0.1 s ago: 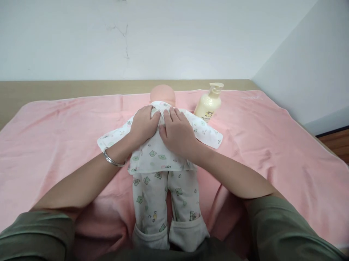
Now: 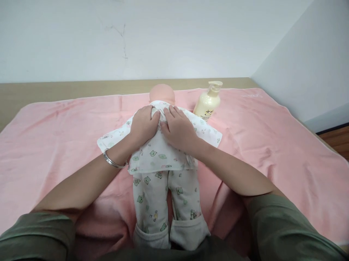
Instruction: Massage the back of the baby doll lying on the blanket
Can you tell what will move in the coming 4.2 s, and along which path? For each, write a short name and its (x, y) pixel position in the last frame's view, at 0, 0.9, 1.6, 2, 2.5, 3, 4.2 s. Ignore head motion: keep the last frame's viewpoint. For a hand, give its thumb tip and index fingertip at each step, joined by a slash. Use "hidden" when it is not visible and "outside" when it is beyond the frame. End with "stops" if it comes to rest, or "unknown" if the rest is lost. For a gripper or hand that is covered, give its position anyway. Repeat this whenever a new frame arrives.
left hand: (157, 110)/(157, 116) (159, 119)/(161, 110) (156, 116)/(161, 113) (160, 118)/(164, 116) (155, 114)/(159, 108) (155, 114)/(159, 108) (195, 80)/(209, 83)
right hand: (162, 120)/(164, 109) (165, 120)/(168, 106) (165, 118)/(165, 111) (167, 115)/(165, 110) (167, 112)/(161, 99) (164, 117)/(159, 106) (202, 80)/(203, 82)

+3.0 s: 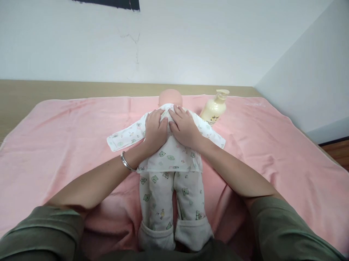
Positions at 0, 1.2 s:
left hand: (165, 117)/(168, 112) (204, 87)/(217, 91)
right hand: (173, 120)/(168, 110) (211, 87)/(211, 90)

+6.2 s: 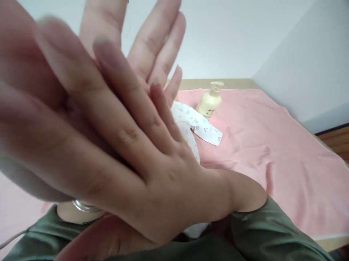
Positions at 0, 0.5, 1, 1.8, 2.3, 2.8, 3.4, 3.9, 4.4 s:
baby doll in white patterned pajamas: (188, 138) (188, 138) (188, 138) (166, 152) (167, 151) stops

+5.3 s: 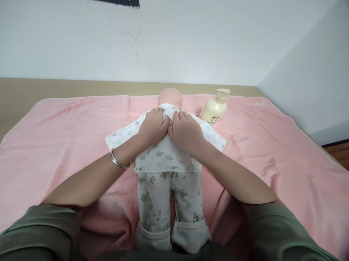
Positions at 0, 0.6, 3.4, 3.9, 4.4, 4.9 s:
right hand: (171, 123)/(174, 118) (170, 124)/(172, 112) (176, 115)/(167, 107) (171, 119)/(162, 107) (211, 92)/(202, 69) (212, 81)/(206, 86)

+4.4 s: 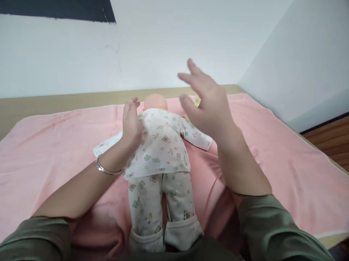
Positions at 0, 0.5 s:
right hand: (181, 96)/(171, 76) (188, 84)/(185, 89)

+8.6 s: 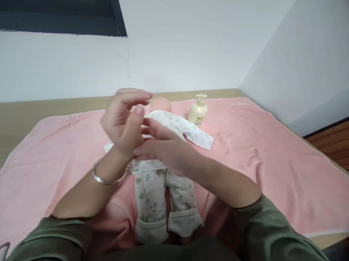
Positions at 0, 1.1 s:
left hand: (139, 109)/(149, 104) (148, 125)/(152, 116)
right hand: (139, 140)/(134, 128) (156, 129)/(152, 119)

